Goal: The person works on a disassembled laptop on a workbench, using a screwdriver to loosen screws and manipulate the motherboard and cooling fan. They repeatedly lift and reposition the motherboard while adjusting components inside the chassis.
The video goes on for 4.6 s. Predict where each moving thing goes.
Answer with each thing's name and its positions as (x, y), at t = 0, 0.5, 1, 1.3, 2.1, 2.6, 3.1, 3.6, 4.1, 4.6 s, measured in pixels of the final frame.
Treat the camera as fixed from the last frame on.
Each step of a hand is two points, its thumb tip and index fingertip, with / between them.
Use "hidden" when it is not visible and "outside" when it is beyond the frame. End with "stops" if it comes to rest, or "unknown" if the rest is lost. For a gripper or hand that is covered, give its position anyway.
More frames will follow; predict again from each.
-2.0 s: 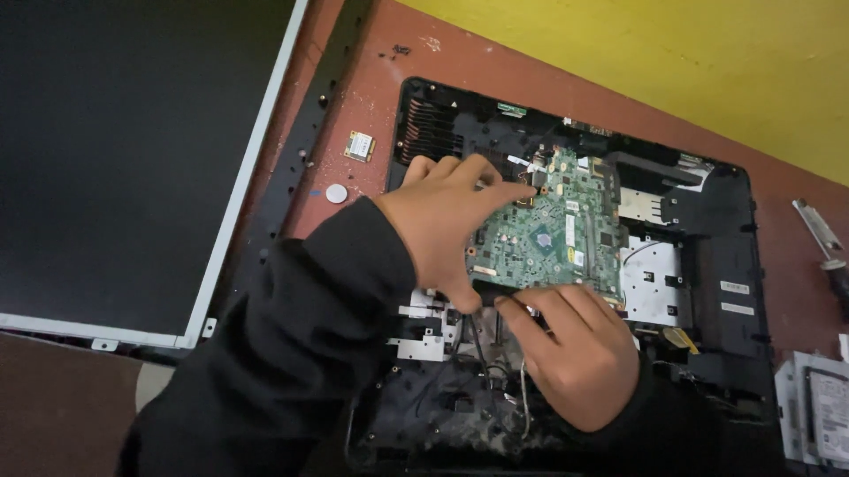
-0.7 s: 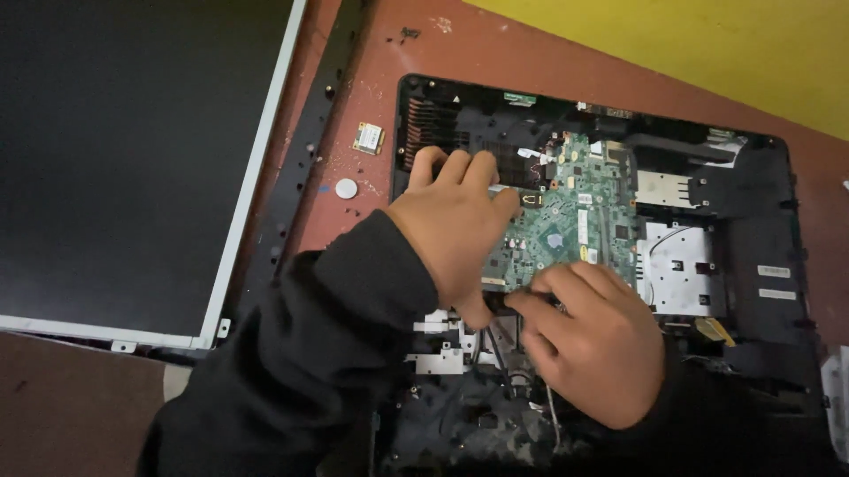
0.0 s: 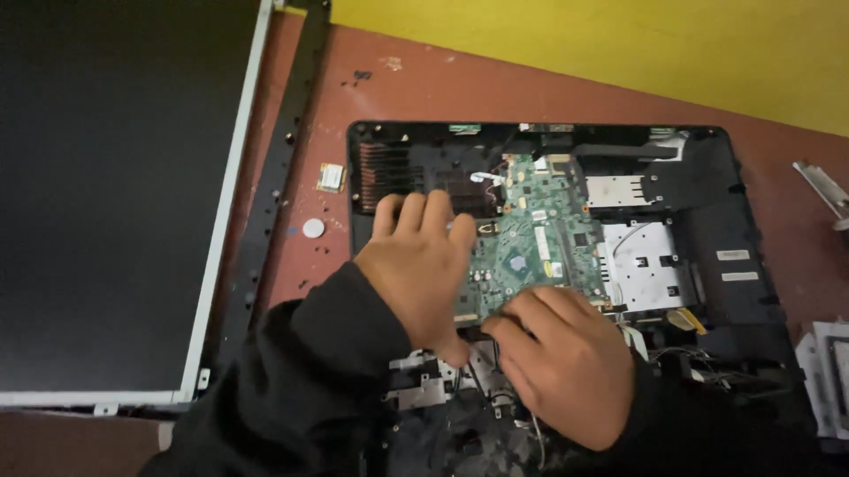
left hand: (459, 366)/(448, 250) (476, 235)/(445, 245) (445, 360)/(448, 249) (444, 358)/(446, 247) (454, 361)/(448, 240) (449, 350)/(447, 232) (439, 323)/(449, 233) (449, 352)/(449, 235) (452, 351)/(446, 239) (452, 360)/(446, 234)
right hand: (491, 334)/(487, 329) (494, 320)/(501, 332) (482, 347)/(470, 327) (480, 339)/(473, 337) (457, 330)/(471, 349) (463, 345)/(475, 344) (476, 356)/(471, 354) (478, 355)/(485, 351) (492, 354)/(475, 344) (483, 325)/(475, 324)

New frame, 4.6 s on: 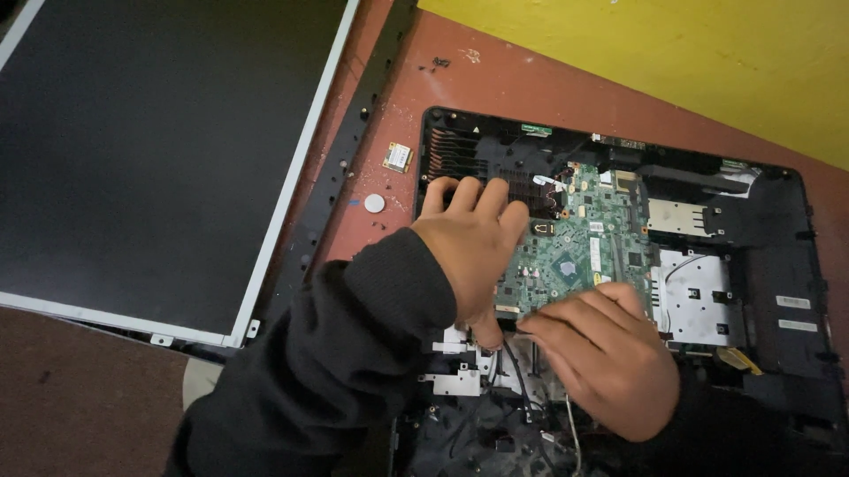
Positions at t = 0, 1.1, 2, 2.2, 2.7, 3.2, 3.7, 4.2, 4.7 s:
green motherboard: (578, 250) (584, 251) (591, 246) (591, 245) (594, 243) (591, 243) (595, 244) (589, 250) (589, 265)
left hand: (485, 359)/(500, 232) (483, 347)/(501, 245) (510, 325)/(537, 292) (516, 328)/(546, 293) (523, 326)/(543, 296) (524, 311)/(532, 309) (530, 296)/(515, 308) (505, 355)/(502, 313) (487, 339)/(497, 330)
right hand: (530, 328)/(523, 326) (525, 338)/(524, 317) (549, 342)/(546, 327) (548, 334)/(560, 335) (558, 335)/(561, 330) (546, 342)/(553, 331) (547, 339)/(544, 327) (541, 339)/(543, 333) (533, 348)/(543, 332)

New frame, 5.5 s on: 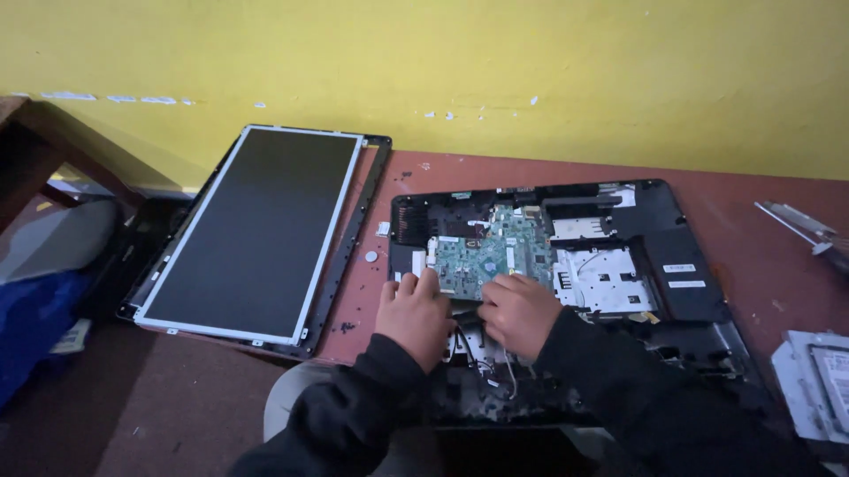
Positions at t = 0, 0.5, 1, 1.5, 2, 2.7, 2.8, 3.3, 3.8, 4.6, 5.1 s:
left hand: (452, 327)/(439, 312) (453, 317)/(445, 309) (455, 314)/(452, 308) (453, 313)/(445, 320) (444, 299)/(443, 298) (448, 307)/(439, 302) (448, 307)/(441, 303) (447, 302)/(442, 297) (446, 297)/(443, 292) (450, 302)/(444, 295) (450, 302)/(446, 297)
right hand: (481, 321)/(492, 319) (476, 308)/(485, 312) (487, 318)/(489, 311) (491, 331)/(484, 316) (486, 328)/(479, 311) (556, 257)/(569, 252) (551, 273)/(565, 263) (561, 263)/(559, 251) (557, 263)/(559, 254) (540, 261)/(554, 250) (536, 239)/(553, 226)

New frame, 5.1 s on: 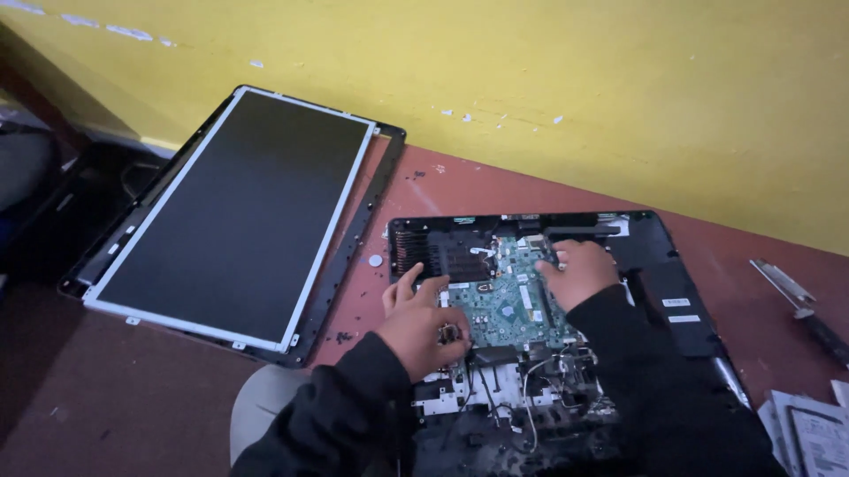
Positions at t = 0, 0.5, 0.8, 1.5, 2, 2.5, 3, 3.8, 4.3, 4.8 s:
right hand: (542, 268)/(556, 254) (516, 301)/(509, 285) (483, 375)/(497, 358) (475, 375)/(478, 358) (474, 362)/(476, 360) (472, 362)/(471, 355) (476, 366)/(483, 363) (483, 364)/(481, 347) (487, 361)/(490, 384) (485, 368)/(493, 378)

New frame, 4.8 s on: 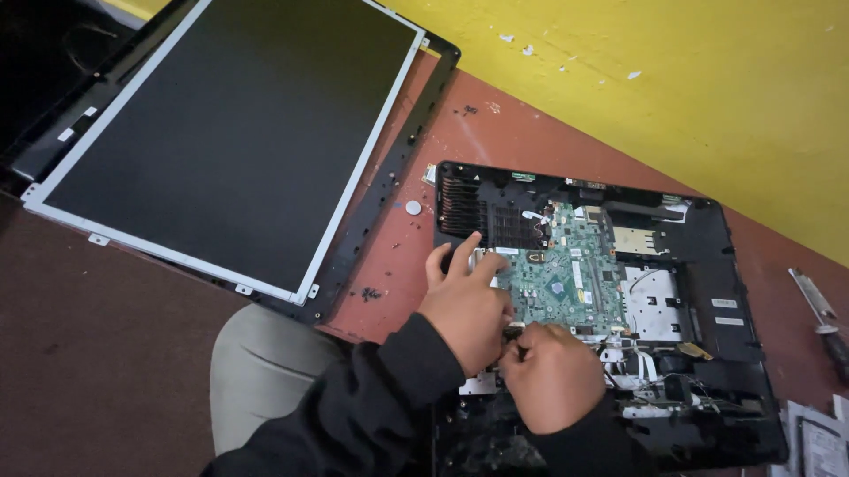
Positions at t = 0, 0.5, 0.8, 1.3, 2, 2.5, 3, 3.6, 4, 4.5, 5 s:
left hand: (502, 322)/(498, 330) (495, 325)/(496, 333) (497, 323)/(495, 331) (492, 327)/(498, 331) (489, 325)/(492, 331) (487, 326)/(491, 334) (513, 316)/(508, 325) (524, 359)/(533, 257) (544, 355)/(529, 256) (546, 361)/(526, 260) (595, 262)/(572, 206)
right hand: (519, 351)/(529, 364) (518, 355)/(528, 350) (519, 349)/(531, 361) (517, 343)/(528, 357) (517, 342)/(522, 347) (519, 339)/(523, 339) (548, 331)/(566, 305) (608, 286)/(623, 260) (609, 283)/(618, 253) (605, 282)/(611, 260) (603, 285)/(610, 265)

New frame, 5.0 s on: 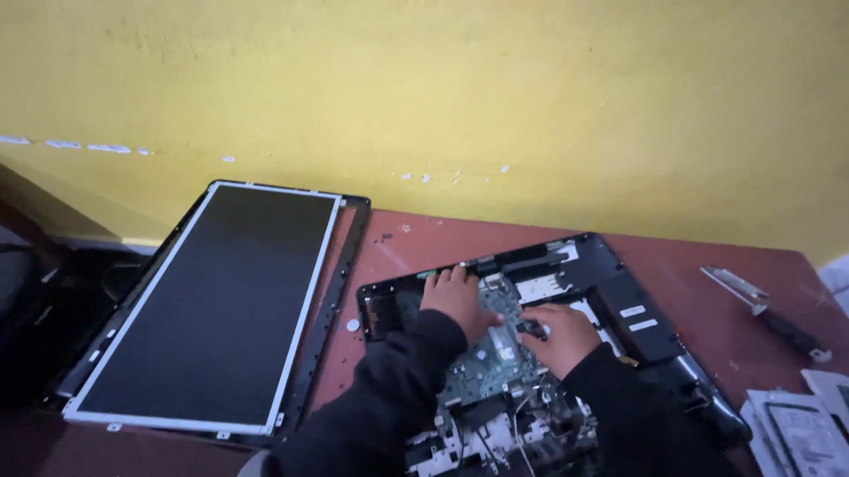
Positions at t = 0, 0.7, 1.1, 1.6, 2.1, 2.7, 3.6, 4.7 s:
left hand: (502, 321)/(473, 283) (490, 312)/(475, 260) (488, 305)/(474, 261) (483, 298)/(472, 258) (477, 312)/(458, 265) (438, 403)/(433, 326) (447, 435)/(417, 337) (396, 353)/(372, 313)
right hand: (523, 337)/(523, 318) (502, 299)/(506, 290) (496, 303)/(503, 287) (498, 297)/(504, 284) (499, 298)/(506, 285) (502, 297)/(508, 286) (502, 294)/(504, 285) (453, 384)/(440, 347)

